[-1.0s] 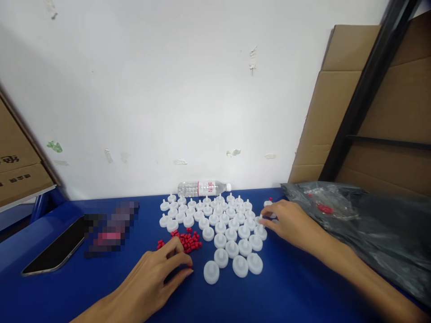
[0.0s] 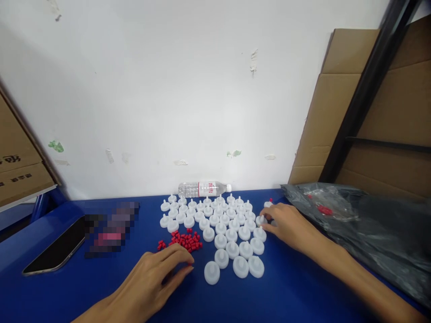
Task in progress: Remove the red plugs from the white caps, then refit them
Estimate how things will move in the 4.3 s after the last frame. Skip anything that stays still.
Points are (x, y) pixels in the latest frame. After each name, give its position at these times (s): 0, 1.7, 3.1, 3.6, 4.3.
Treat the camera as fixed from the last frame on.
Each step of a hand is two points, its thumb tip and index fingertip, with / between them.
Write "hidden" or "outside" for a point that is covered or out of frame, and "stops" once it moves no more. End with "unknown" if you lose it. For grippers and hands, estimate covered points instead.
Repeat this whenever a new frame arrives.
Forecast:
white spout cap: (261, 221) (210, 290) (223, 251) (261, 192) (264, 199)
small red plug: hidden (196, 288) (212, 251) (260, 187) (263, 192)
left hand: (188, 267)/(194, 265) (196, 292)/(199, 300) unknown
right hand: (263, 222)/(262, 219) (208, 307)/(205, 283) (232, 251)/(221, 245) (260, 188)/(261, 191) (261, 191)/(261, 198)

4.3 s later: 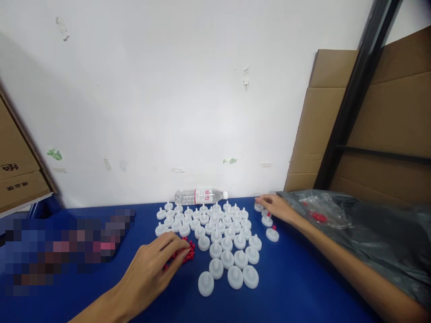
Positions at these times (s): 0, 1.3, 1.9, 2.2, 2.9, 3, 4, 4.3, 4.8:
white spout cap: hidden (238, 217) (197, 274) (195, 274) (194, 284) (196, 281) (247, 212) stops
small red plug: hidden (185, 255) (186, 272) (185, 274) (182, 281) (184, 279) (240, 214) (248, 206) (246, 206)
left hand: (183, 250)/(190, 249) (177, 263)/(191, 255) (182, 275)/(193, 269) (183, 278)/(192, 269) (184, 286)/(190, 293) (184, 280)/(192, 283) (185, 273)/(194, 273) (186, 275)/(191, 280) (187, 277)/(190, 280)
right hand: (256, 198)/(256, 206) (236, 223)/(237, 215) (203, 289)/(195, 271) (203, 287)/(194, 274) (199, 292)/(189, 297) (202, 283)/(194, 293) (249, 212)/(245, 212) (246, 222)/(244, 220) (249, 209)/(248, 210)

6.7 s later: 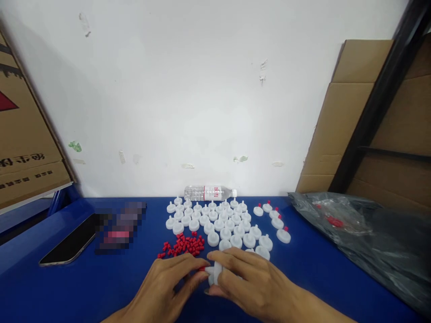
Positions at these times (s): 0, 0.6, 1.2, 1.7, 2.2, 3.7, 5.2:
white spout cap: (215, 274) (216, 273) (262, 218) (264, 223) (267, 222) stops
white spout cap: (255, 232) (255, 232) (255, 232) (255, 232) (255, 232) (233, 235) (224, 266)
small red plug: (202, 269) (204, 274) (261, 213) hidden hidden (271, 216) (271, 216)
left hand: (205, 273)/(211, 272) (206, 278)/(204, 293) (199, 264)/(206, 250) (199, 265)/(207, 254) (200, 266)/(203, 269) (199, 266)/(207, 263) (209, 274)/(211, 283)
right hand: (212, 289)/(220, 283) (218, 279)/(214, 288) (262, 213)/(262, 215) (258, 214)/(258, 219) (267, 214)/(262, 215) (236, 245)/(232, 239) (227, 270)/(211, 267)

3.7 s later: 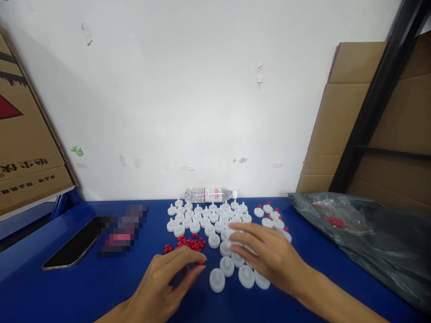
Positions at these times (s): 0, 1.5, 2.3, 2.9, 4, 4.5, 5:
white spout cap: (232, 236) (224, 266) (261, 229) (272, 232) hidden (270, 232) (270, 232)
white spout cap: (267, 241) (267, 241) (267, 241) (267, 241) (251, 217) (225, 266) (223, 272)
small red plug: (202, 262) hidden (259, 219) (273, 224) hidden (272, 225) (272, 225)
small red plug: hidden hidden hidden hidden (201, 255) (210, 263) hidden
left hand: (200, 267)/(207, 264) (209, 275)/(212, 284) (197, 259)/(208, 255) (198, 259)/(206, 239) (201, 256)/(203, 259) (204, 266)/(215, 262) (206, 269)/(216, 266)
right hand: (236, 246)/(232, 240) (227, 271)/(212, 268) (259, 222)/(261, 224) (276, 227)/(273, 227) (252, 218)/(248, 218) (216, 279)/(218, 261) (214, 281)/(217, 262)

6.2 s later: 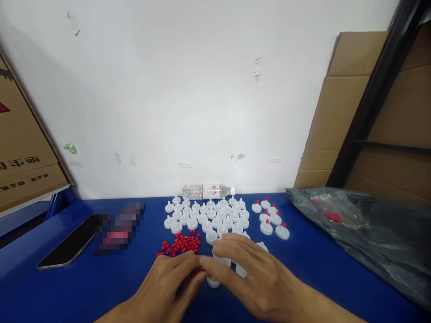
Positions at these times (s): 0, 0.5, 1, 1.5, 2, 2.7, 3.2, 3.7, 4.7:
white spout cap: (221, 262) (271, 204) (271, 240) stops
white spout cap: (261, 249) (261, 249) (261, 249) (261, 249) (255, 222) (221, 260) (215, 274) (215, 273) (258, 198)
small red plug: hidden (265, 198) (271, 232) hidden hidden (274, 232) stops
small red plug: hidden hidden hidden hidden (198, 254) (205, 263) (203, 267) (204, 272) (256, 192)
left hand: (200, 275)/(207, 275) (192, 256)/(199, 253) (194, 260)/(198, 264) (192, 261)/(197, 266) (193, 259)/(200, 257) (197, 269)/(207, 265) (198, 270)/(208, 269) (199, 276)/(208, 277) (188, 259)/(203, 262)
right hand: (224, 268)/(207, 264) (265, 203)/(265, 203) (276, 234)/(273, 238) (270, 266)/(257, 244) (255, 231)/(249, 219) (221, 269)/(213, 252) (212, 291)/(207, 258) (218, 279)/(210, 261) (255, 197)/(256, 199)

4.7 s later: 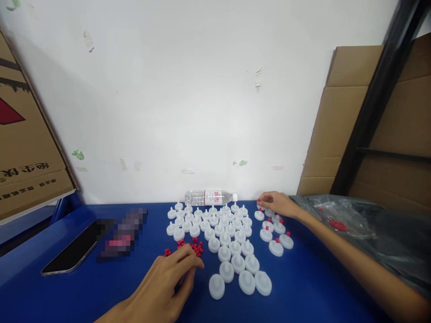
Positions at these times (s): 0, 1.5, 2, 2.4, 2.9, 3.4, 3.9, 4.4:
white spout cap: hidden (254, 212) (228, 240) (221, 265) (217, 276) (215, 282) (244, 232) (264, 224)
small red plug: hidden hidden (200, 252) (202, 264) (204, 269) (200, 281) (235, 228) (257, 218)
left hand: (192, 267)/(206, 271) (200, 265)/(210, 247) (196, 253)/(206, 250) (202, 265)/(208, 262) (205, 272)/(209, 270) (200, 282)/(202, 301) (195, 291)/(207, 263) (183, 293)/(204, 254)
right hand: (258, 204)/(260, 206) (256, 211)/(246, 210) (233, 249)/(223, 239) (219, 274)/(208, 257) (216, 283)/(208, 269) (212, 291)/(211, 296) (242, 233)/(236, 230) (258, 219)/(262, 224)

